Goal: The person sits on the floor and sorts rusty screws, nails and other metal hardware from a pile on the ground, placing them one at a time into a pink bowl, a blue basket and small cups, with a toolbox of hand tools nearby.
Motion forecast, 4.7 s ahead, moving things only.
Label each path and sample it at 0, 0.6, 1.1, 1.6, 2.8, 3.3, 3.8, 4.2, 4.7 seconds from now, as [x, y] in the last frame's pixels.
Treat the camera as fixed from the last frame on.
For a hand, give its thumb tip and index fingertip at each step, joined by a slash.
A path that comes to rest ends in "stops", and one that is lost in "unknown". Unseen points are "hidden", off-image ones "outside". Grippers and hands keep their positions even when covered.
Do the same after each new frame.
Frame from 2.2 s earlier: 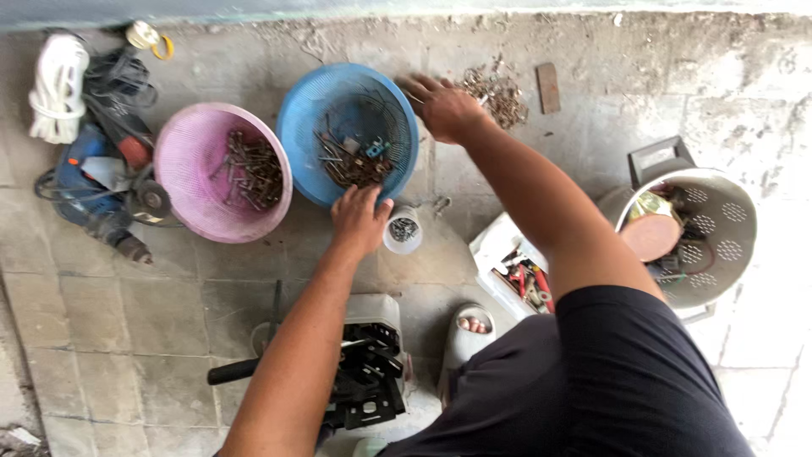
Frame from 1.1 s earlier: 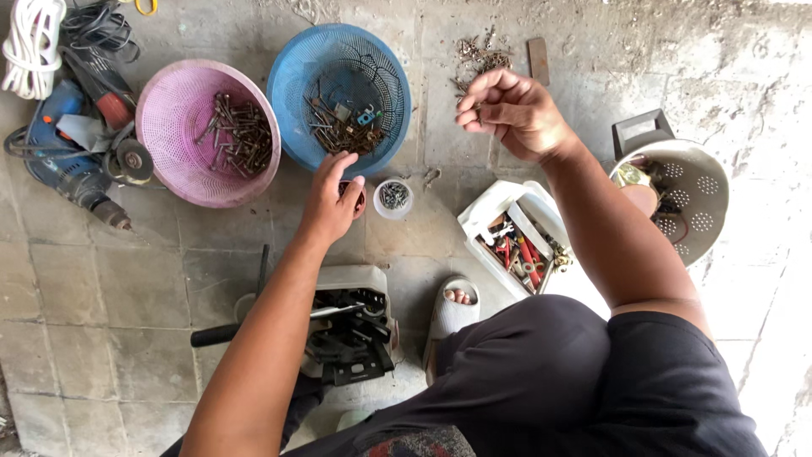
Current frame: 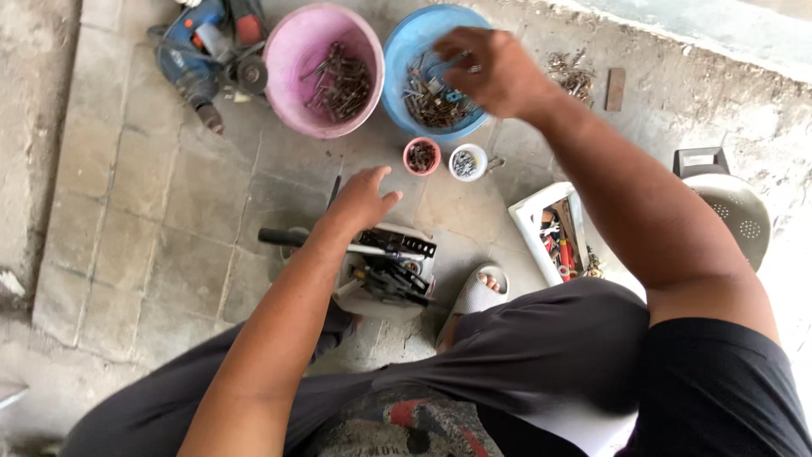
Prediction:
flat rusty rectangular plate: [615, 89] [608, 88] [603, 78] [499, 101] hidden [602, 81] [618, 59] [590, 55] [574, 32]
pile of rusty screws and nails: [571, 79] [571, 79] [571, 79] [571, 79] [571, 79] [564, 82] [558, 87] stops
left hand: [397, 195]/[384, 168] [438, 191]/[420, 129] stops
right hand: [450, 73]/[441, 46] [592, 114]/[593, 102] [600, 74]/[606, 92] [501, 108]/[505, 105] [602, 131]/[606, 144] [587, 89]/[593, 108] [622, 78]/[626, 71] [595, 83]/[596, 74] [584, 58]/[584, 48]

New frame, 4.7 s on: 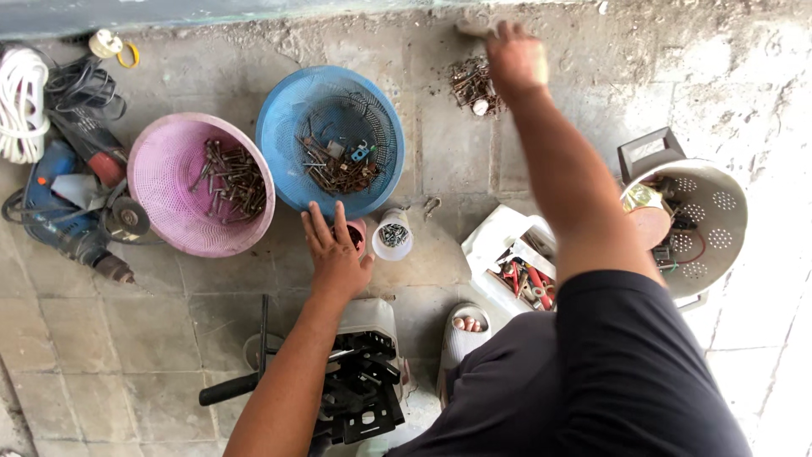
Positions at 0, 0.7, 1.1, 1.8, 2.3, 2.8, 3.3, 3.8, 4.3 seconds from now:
flat rusty rectangular plate: [475, 30] [477, 70] [494, 79] [524, 76] stops
pile of rusty screws and nails: [475, 84] [478, 91] [476, 86] [462, 87] [461, 92] [463, 92] [477, 107] [477, 107] [471, 94]
right hand: [498, 48]/[495, 36] [511, 73]/[505, 68] [511, 101]/[517, 90] [475, 123]/[458, 77] [482, 114]/[473, 93] [485, 107]/[481, 86] [465, 89]/[465, 87] [363, 169]/[346, 142] [496, 121]/[460, 96]

